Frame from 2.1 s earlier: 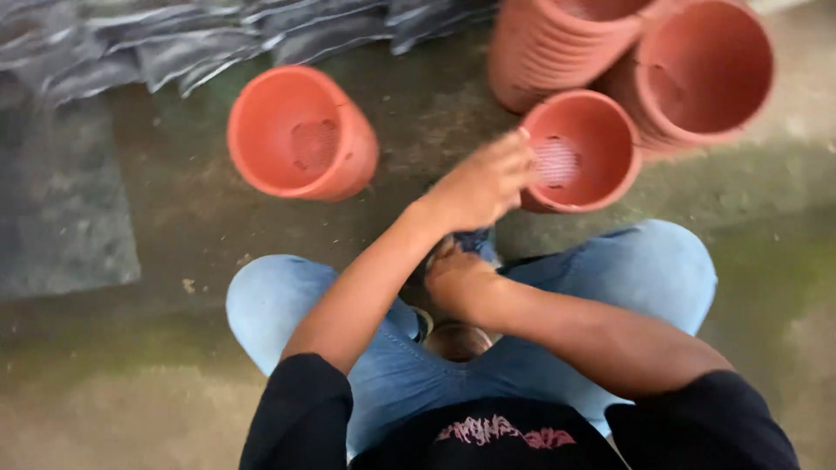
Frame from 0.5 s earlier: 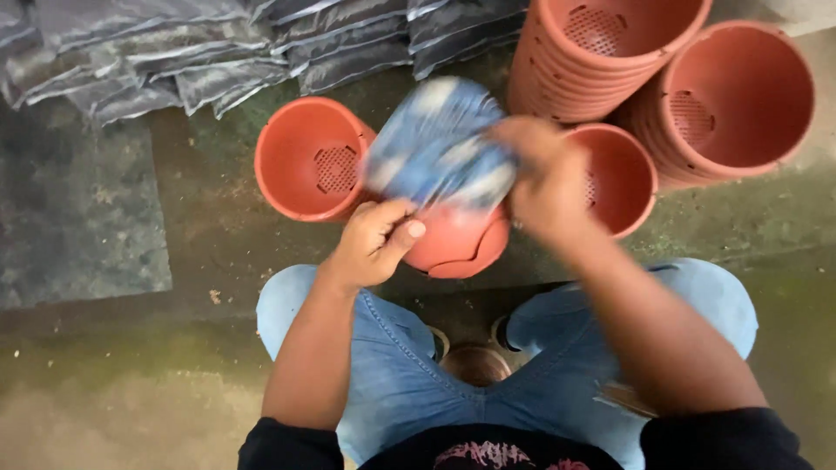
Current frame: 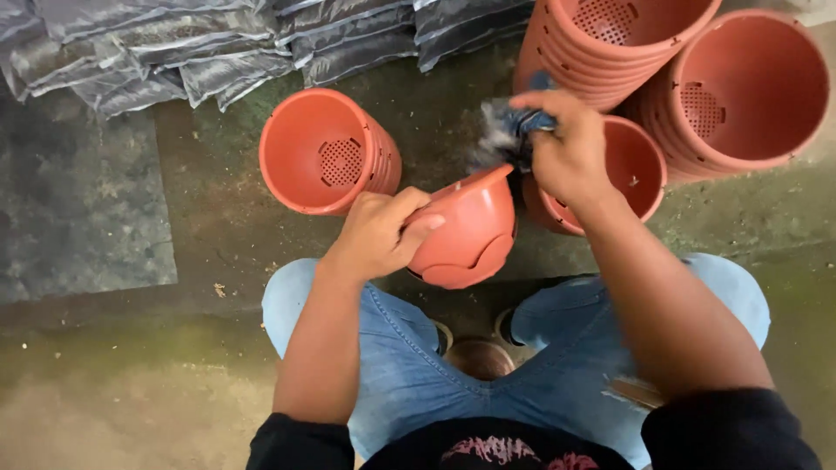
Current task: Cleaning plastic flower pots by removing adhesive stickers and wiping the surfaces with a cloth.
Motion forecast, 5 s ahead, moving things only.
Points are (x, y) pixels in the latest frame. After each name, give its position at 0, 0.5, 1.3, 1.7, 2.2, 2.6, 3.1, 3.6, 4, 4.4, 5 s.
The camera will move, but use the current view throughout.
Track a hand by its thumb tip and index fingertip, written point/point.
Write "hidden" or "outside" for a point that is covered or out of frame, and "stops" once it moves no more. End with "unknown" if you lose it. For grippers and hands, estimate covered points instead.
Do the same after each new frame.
terracotta plastic flower pot: (460, 225) (438, 199) (463, 211) (472, 208) (466, 196) (438, 140) (419, 144) (418, 138) (439, 153) (426, 148) (393, 131)
blue and white plaid cloth: (512, 131) (503, 146) (469, 146) (488, 153) (574, 100) (495, 226) (466, 212) (471, 210) (486, 239) (480, 228) (470, 228)
flower-shaped plastic pot saucer: (470, 265) (465, 251) (483, 239) (497, 240) (499, 237) (489, 146) (466, 137) (465, 136) (499, 161) (490, 150) (497, 141)
left hand: (437, 217)/(424, 219) (458, 226)/(432, 220) (431, 195)/(423, 206) (440, 196)/(446, 216) (378, 167)/(385, 194) (424, 197)/(407, 214) (413, 188)/(415, 174) (408, 195)/(403, 201) (438, 228)/(409, 245) (438, 229)/(400, 243) (414, 208)/(383, 224)
right hand: (546, 138)/(510, 113) (532, 164)/(502, 143) (504, 162)/(493, 144) (514, 156)/(502, 133) (588, 93)/(592, 84) (482, 168)/(475, 115) (457, 192)/(477, 120) (467, 203)/(488, 143) (480, 219)/(478, 116) (476, 203)/(475, 110) (525, 124)/(467, 142)

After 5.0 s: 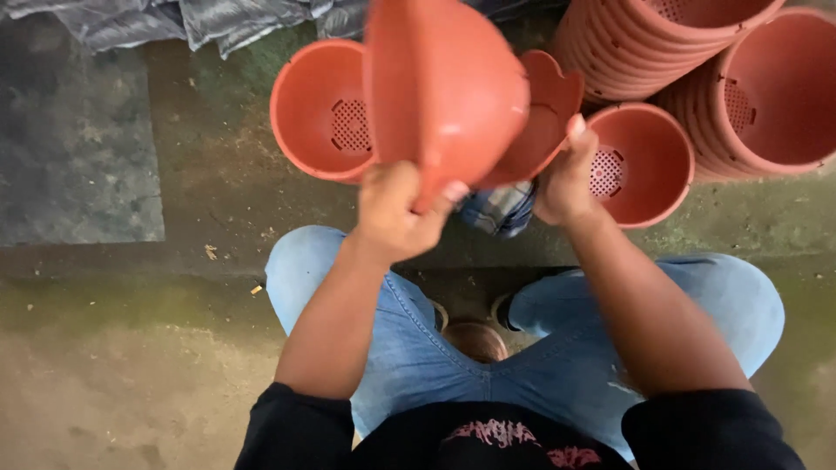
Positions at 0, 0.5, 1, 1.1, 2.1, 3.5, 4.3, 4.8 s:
terracotta plastic flower pot: (441, 94) (386, 101) (380, 105) (405, 110) (499, 164) (489, 142) (487, 156) (480, 138)
blue and white plaid cloth: (499, 209) (480, 204) (532, 207) (595, 150) (546, 185) (537, 146) (553, 171) (480, 228)
flower-shaped plastic pot saucer: (542, 117) (484, 151) stops
left hand: (451, 182)/(414, 196) (272, 103)/(319, 65) (269, 116)/(313, 55) (301, 119)/(346, 56) (490, 215)/(484, 223) (452, 162)/(497, 158) (494, 195)/(509, 197) (378, 113)/(438, 104)
right hand: (576, 102)/(505, 117) (485, 182)/(499, 186) (569, 232)/(556, 203) (654, 192)/(640, 200) (566, 135)/(569, 110) (495, 190)/(484, 190) (536, 166)/(556, 184) (455, 274)/(458, 271)

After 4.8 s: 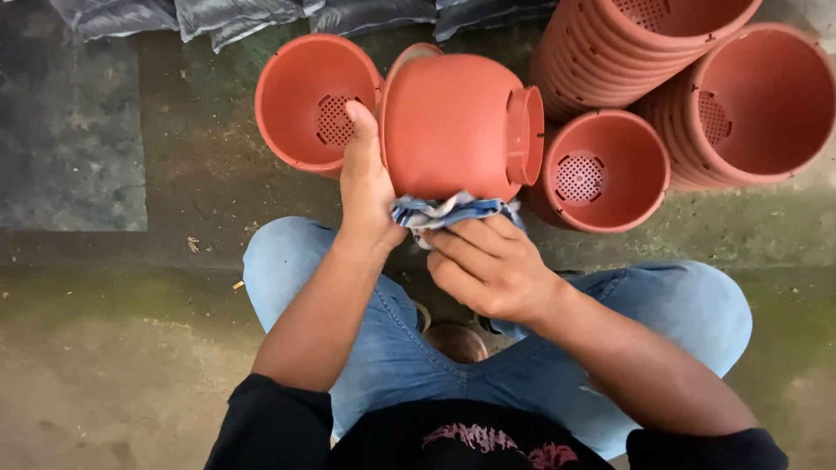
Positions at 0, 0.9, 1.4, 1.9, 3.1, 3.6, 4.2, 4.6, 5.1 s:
terracotta plastic flower pot: (455, 128) (441, 142) (390, 108) (393, 93) (471, 224) (468, 218) (471, 196) (476, 192) (481, 168)
blue and white plaid cloth: (451, 215) (497, 155) (487, 143) (538, 190) (484, 162) (474, 165) (497, 148) (493, 157) (544, 128)
left hand: (354, 98)/(416, 93) (384, 135)/(416, 163) (324, 113)/(355, 146) (341, 124)/(352, 164) (459, 153)/(423, 195) (458, 157)/(425, 199) (453, 161)/(442, 197) (456, 172)/(479, 161) (480, 206)/(493, 190)
right hand: (424, 259)/(429, 258) (499, 163)/(504, 163) (526, 161)/(534, 140) (589, 206)/(632, 216) (497, 172)/(489, 161) (487, 177)/(479, 173) (492, 169)/(487, 153) (488, 170)/(495, 153) (541, 132)/(541, 124)

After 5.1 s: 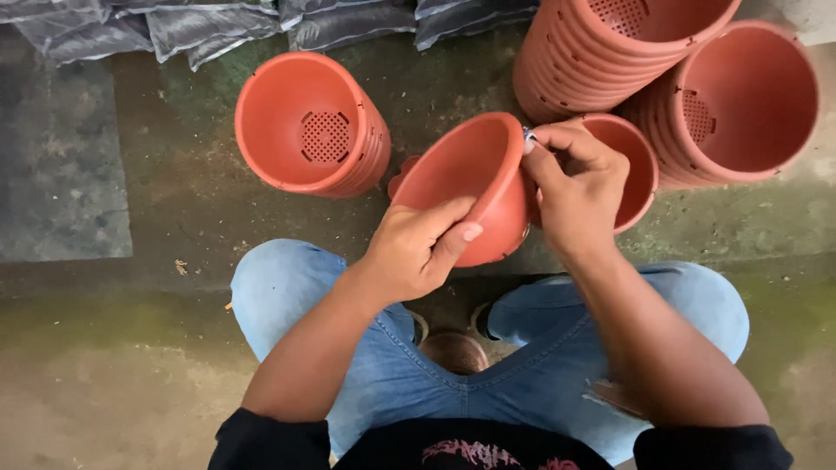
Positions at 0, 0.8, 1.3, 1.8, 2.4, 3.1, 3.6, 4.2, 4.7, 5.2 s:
terracotta plastic flower pot: (468, 187) (464, 182) (486, 194) (481, 225) (464, 248) (434, 244) (435, 272) (450, 292) (455, 256) (470, 213)
blue and white plaid cloth: (529, 141) (537, 138) (551, 152) (529, 146) (495, 177) (468, 177) (450, 186) (451, 206) (475, 174) (491, 163)
left hand: (469, 225)/(481, 208) (471, 235)/(474, 213) (462, 238)/(458, 235) (410, 184)/(412, 223) (434, 172)/(470, 180) (400, 164)/(427, 179) (423, 191)/(436, 226) (433, 167)/(477, 229) (429, 168)/(406, 216) (402, 179)/(435, 179)
right hand: (526, 145)/(525, 137) (527, 141)/(556, 138) (549, 131)/(588, 121) (529, 144)/(549, 117) (498, 173)/(512, 158) (494, 184)/(478, 184) (464, 212)/(451, 216) (453, 229)/(439, 240) (493, 193)/(468, 189) (539, 148)/(519, 142)

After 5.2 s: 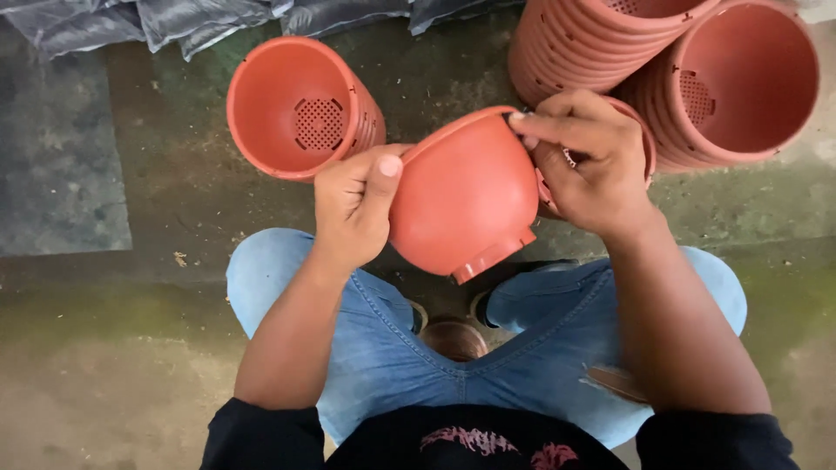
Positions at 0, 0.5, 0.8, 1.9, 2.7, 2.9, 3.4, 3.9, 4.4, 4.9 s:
terracotta plastic flower pot: (462, 196) (468, 196) (470, 189) (434, 185) (451, 224) (444, 221) (459, 189) (471, 150) (475, 174) (468, 176)
blue and white plaid cloth: (484, 146) (502, 132) (507, 117) (508, 150) (494, 188) (478, 172) (470, 145) (513, 158) (493, 141) (501, 159)
left hand: (392, 162)/(428, 162) (424, 174)/(446, 170) (415, 170)/(442, 165) (391, 152)/(400, 145) (462, 197)/(476, 178) (443, 191)/(458, 169) (435, 164)/(439, 176) (462, 184)/(483, 166) (473, 206)/(462, 141) (431, 165)/(463, 143)
right hand: (532, 130)/(512, 124) (501, 135)/(500, 136) (520, 132)/(527, 109) (520, 145)/(518, 114) (519, 171)/(522, 129) (460, 189)/(467, 158) (486, 155)/(469, 148) (478, 150)/(491, 143) (480, 158)/(467, 152) (480, 152)/(483, 149)

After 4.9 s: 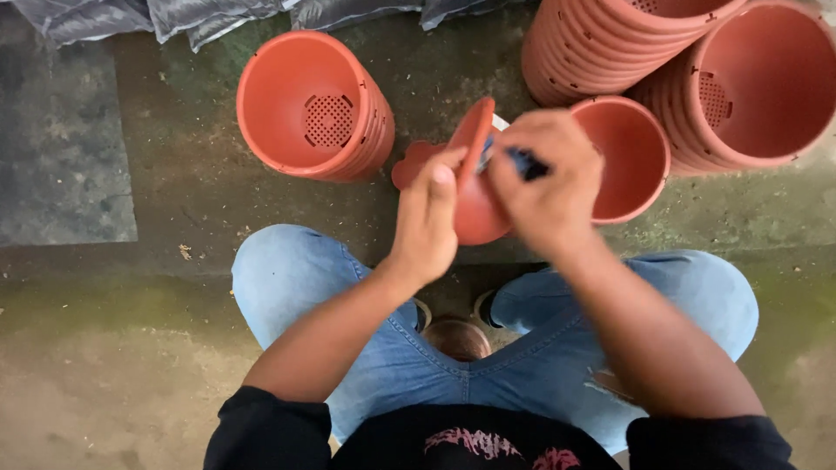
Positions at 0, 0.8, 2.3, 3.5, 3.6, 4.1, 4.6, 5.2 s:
terracotta plastic flower pot: (478, 176) (469, 154) (514, 199) (484, 189) (482, 196) (472, 208) (473, 217) (476, 200)
blue and white plaid cloth: (512, 159) (510, 172) (563, 153) (544, 146) (520, 136) (497, 151) (495, 159) (541, 129)
left hand: (441, 164)/(473, 142) (463, 179)/(481, 179) (459, 212)/(464, 226) (436, 144)/(468, 139) (447, 151)/(475, 144) (450, 144)/(493, 146) (435, 130)/(490, 141) (377, 130)/(483, 139)
right hand: (491, 151)/(494, 149) (491, 163)/(488, 164) (553, 117)/(569, 107) (533, 142)/(530, 114) (520, 143)/(509, 131) (489, 162)/(486, 144) (497, 164)/(481, 159) (549, 131)/(538, 112)

